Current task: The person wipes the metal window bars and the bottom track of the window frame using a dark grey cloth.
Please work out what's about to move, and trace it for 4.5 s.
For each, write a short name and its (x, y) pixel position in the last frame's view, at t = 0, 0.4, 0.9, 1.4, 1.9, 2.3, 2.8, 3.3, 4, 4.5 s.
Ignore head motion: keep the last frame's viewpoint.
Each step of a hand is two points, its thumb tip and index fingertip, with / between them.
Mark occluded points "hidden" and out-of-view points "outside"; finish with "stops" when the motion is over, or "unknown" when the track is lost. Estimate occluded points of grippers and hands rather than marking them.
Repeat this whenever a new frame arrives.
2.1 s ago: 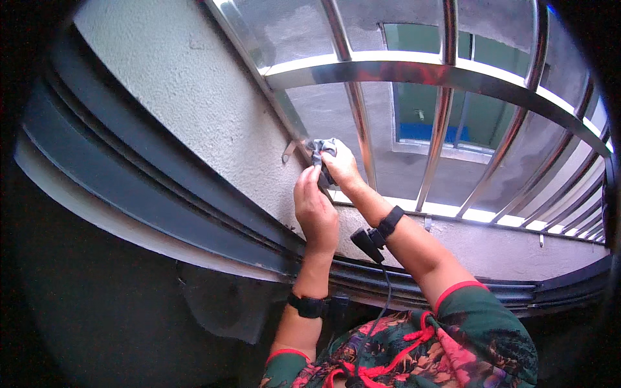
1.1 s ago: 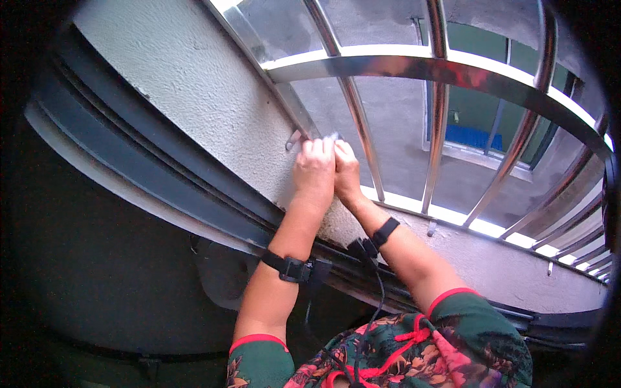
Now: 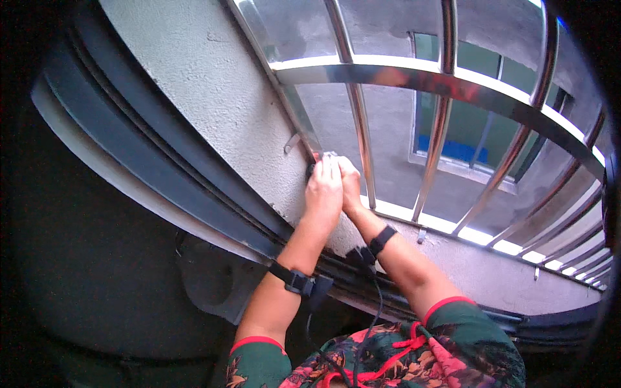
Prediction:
dark grey cloth: (316, 165) (318, 130) (312, 131) (325, 124) (336, 152) (324, 154) (336, 165) (338, 187) (342, 183) (342, 178)
left hand: (332, 178)/(332, 158) (324, 165)/(323, 141) (321, 170)/(322, 144) (331, 162)/(333, 139) (340, 180)/(344, 164) (337, 186)/(336, 167) (339, 192)/(341, 174) (320, 207)/(323, 187) (336, 225)/(343, 210) (333, 228)/(337, 218)
right hand: (327, 166)/(327, 161) (317, 147)/(319, 144) (317, 147)/(318, 144) (326, 139)/(327, 132) (344, 160)/(341, 159) (334, 163)/(333, 163) (340, 168)/(337, 166) (344, 183)/(342, 176) (342, 192)/(341, 177) (346, 186)/(347, 178)

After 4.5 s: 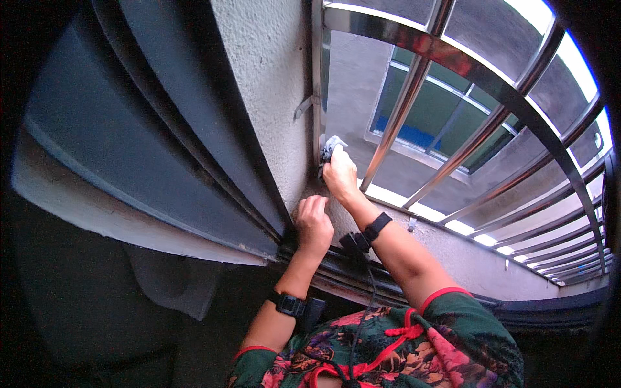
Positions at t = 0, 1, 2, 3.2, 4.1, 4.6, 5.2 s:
dark grey cloth: (329, 152) (319, 147) (329, 158) (351, 201) (342, 183) (333, 168) (371, 216)
left hand: (320, 210)/(326, 198) (317, 208)/(320, 204) (325, 204)/(326, 203) (360, 224)/(320, 178) (337, 216)/(332, 187) (323, 229)/(331, 215) (321, 229)/(334, 224)
right hand: (332, 161)/(334, 152) (322, 150)/(318, 138) (334, 160)/(335, 151) (355, 203)/(339, 189) (348, 189)/(345, 175) (340, 178)/(339, 171) (367, 228)/(359, 201)

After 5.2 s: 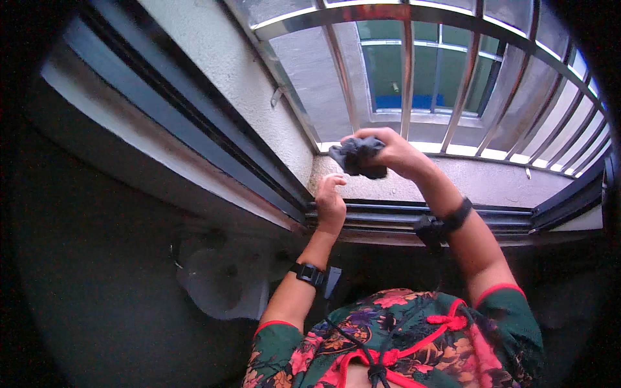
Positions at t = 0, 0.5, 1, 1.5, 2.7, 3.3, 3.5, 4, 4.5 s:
dark grey cloth: (360, 157) (449, 226) (441, 244) (402, 233) (224, 57) (111, 11) (205, 120) (158, 63) (211, 130)
left hand: (334, 191)/(342, 183) (420, 231)/(420, 213) (435, 258)/(431, 230) (394, 243)/(385, 230) (324, 243)/(287, 211) (291, 253)/(278, 234) (288, 255)/(276, 236) (301, 257)/(292, 239) (240, 226)/(246, 222)
right hand: (359, 167)/(347, 150) (453, 239)/(438, 214) (448, 259)/(440, 229) (422, 264)/(420, 220) (222, 68)/(212, 41) (112, 2)/outside (210, 113)/(203, 99) (159, 57)/(163, 40) (216, 124)/(209, 114)

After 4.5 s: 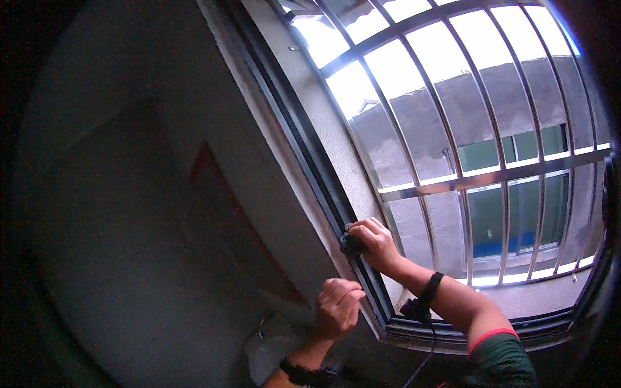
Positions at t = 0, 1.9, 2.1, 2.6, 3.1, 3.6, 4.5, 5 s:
dark grey cloth: (351, 242) outside (261, 72) (330, 185) (342, 231) (364, 273) (370, 276) (370, 280)
left hand: (353, 291)/(358, 289) (360, 173)/(353, 174) (342, 195)/(337, 192) (385, 267)/(378, 271) (376, 308)/(374, 307) (369, 315)/(369, 316) (370, 327)/(375, 328) (365, 327)/(371, 328)
right hand: (354, 240)/(353, 234) (236, 3)/outside (261, 70)/(254, 61) (329, 186)/(321, 183) (340, 227)/(335, 220) (367, 273)/(365, 269) (374, 271)/(373, 266) (372, 275)/(371, 273)

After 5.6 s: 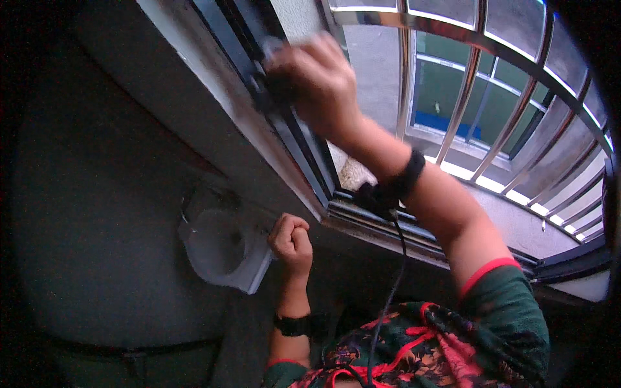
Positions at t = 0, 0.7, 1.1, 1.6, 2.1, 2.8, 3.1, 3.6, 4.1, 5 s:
dark grey cloth: (274, 85) (242, 42) (324, 197) (326, 195) (327, 198) (325, 199) (316, 150) (320, 190) (280, 99) (320, 200)
left hand: (297, 228)/(303, 228) (304, 230)/(311, 232) (317, 230)/(324, 232) (310, 234)/(318, 236) (319, 231)/(326, 232) (314, 233)/(321, 235) (305, 238)/(311, 241) (307, 237)/(312, 240) (307, 230)/(314, 234) (300, 237)/(307, 240)
right hand: (284, 75)/(278, 75) (248, 31)/(249, 28) (328, 196)/(325, 190) (331, 189)/(328, 183) (331, 194)/(328, 189) (329, 198)/(326, 193) (319, 145)/(312, 138) (325, 187)/(322, 179) (293, 105)/(294, 98) (327, 205)/(323, 193)

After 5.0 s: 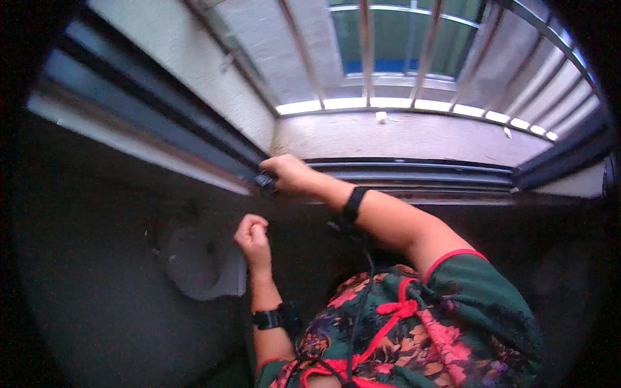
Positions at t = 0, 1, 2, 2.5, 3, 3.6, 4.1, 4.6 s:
dark grey cloth: (265, 180) (338, 158) (273, 165) (345, 164) (368, 177) (394, 178) (332, 184) (307, 164)
left hand: (257, 224)/(265, 224) (294, 216)/(302, 215) (287, 202)/(293, 200) (342, 162)/(326, 145) (353, 193)/(340, 173) (385, 193)/(378, 158) (328, 192)/(322, 173) (300, 177)/(319, 163)
right hand: (273, 182)/(265, 172) (336, 164)/(336, 150) (288, 166)/(282, 157) (357, 155)/(345, 151) (379, 144)/(373, 146) (393, 151)/(391, 147) (328, 154)/(332, 152) (302, 186)/(312, 144)

